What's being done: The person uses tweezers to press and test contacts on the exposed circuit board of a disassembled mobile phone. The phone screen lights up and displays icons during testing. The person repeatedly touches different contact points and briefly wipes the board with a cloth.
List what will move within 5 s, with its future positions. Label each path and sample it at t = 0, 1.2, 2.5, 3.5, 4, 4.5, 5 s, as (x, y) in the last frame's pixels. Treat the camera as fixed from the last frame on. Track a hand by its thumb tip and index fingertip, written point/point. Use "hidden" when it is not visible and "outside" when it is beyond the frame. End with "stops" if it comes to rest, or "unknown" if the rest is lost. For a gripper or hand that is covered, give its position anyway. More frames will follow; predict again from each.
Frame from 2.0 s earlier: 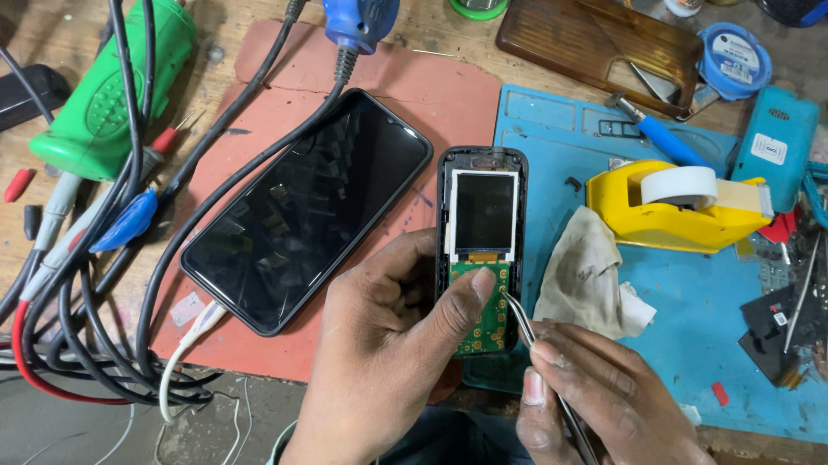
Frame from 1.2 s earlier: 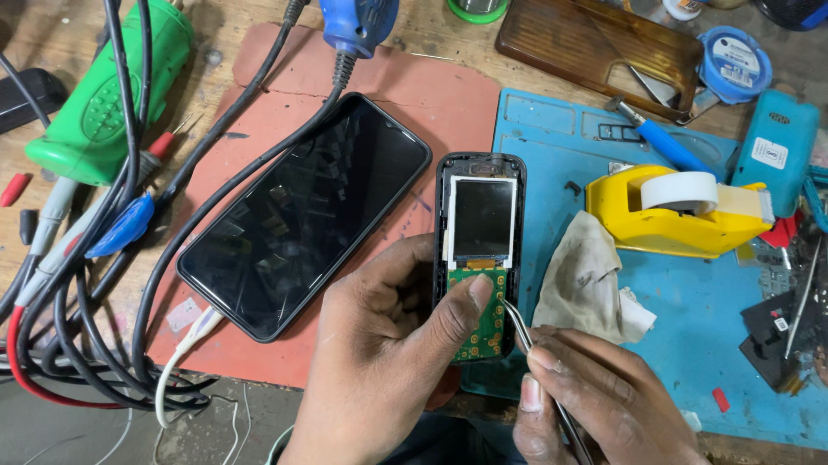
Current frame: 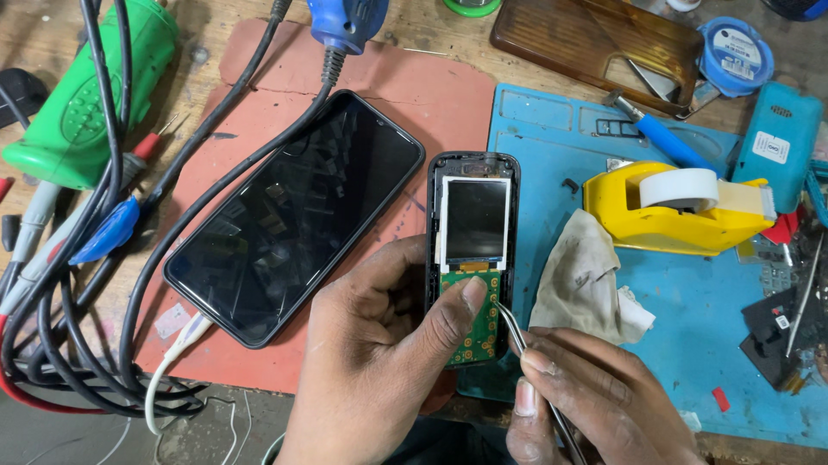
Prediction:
opened black keypad phone: (471, 260) (473, 257) (411, 236) (454, 254) stops
curved metal tweezers: (543, 390) (558, 410) hidden (537, 390) (533, 386) (527, 382) (533, 379)
left hand: (478, 293)/(474, 267) (479, 295)/(475, 265) (425, 284)/(417, 228) (456, 309)/(435, 214) (463, 314)/(440, 223) (459, 309)/(437, 222) (462, 303)/(435, 211)
right hand: (528, 388)/(541, 351) (531, 418)/(550, 383) outside (501, 383)/(538, 345) (517, 380)/(537, 366) (502, 380)/(514, 360) (513, 371)/(530, 347)

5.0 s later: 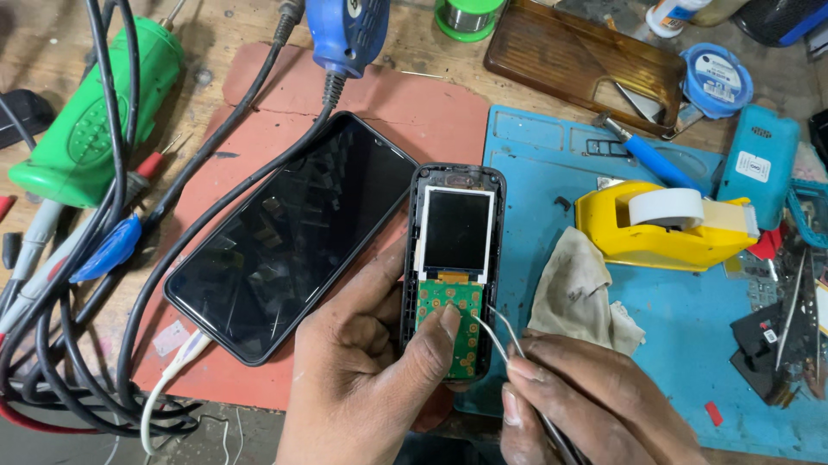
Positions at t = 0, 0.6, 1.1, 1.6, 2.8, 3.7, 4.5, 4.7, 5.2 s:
opened black keypad phone: (453, 270) (446, 271) (447, 276) (443, 288) stops
curved metal tweezers: (529, 394) (545, 401) (544, 396) (530, 399) (502, 397) stops
left hand: (458, 318)/(432, 227) (453, 315)/(429, 236) (452, 326)/(428, 243) (430, 342)/(387, 297) (459, 378)/(394, 327) (459, 385)/(374, 340) (463, 382)/(372, 349) (463, 382)/(375, 349) (460, 385)/(378, 352)
right hand: (509, 386)/(525, 362) (529, 394)/(543, 372) (524, 392)/(542, 366) (525, 400)/(529, 357) (501, 410)/(495, 370) stops

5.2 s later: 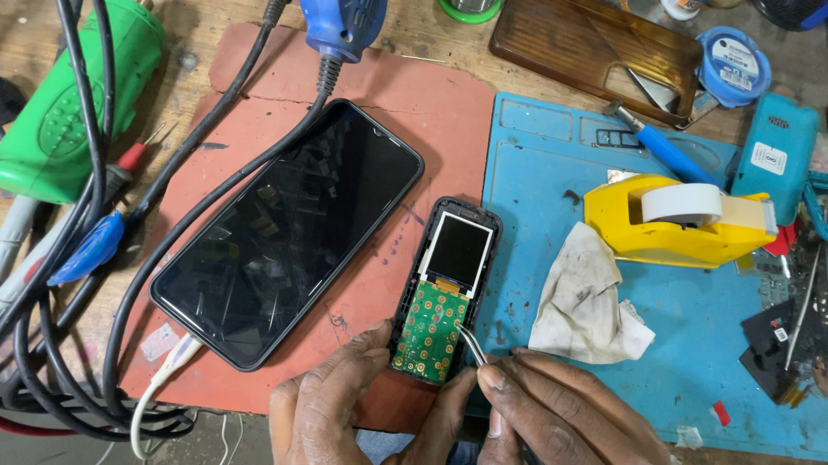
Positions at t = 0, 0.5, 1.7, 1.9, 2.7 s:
opened black keypad phone: (446, 289) (446, 289) (448, 287) (447, 274) (486, 339)
curved metal tweezers: (505, 398) (504, 398) (605, 396) (622, 383) (587, 391)
left hand: (461, 382)/(377, 351) (462, 383)/(379, 355) (490, 359)/(427, 289) (488, 306)/(460, 235) (462, 414)/(469, 314)
right hand: (506, 404)/(493, 367) (508, 404)/(495, 365) (570, 404)/(579, 369) (598, 417)/(605, 375) (547, 428)/(566, 422)

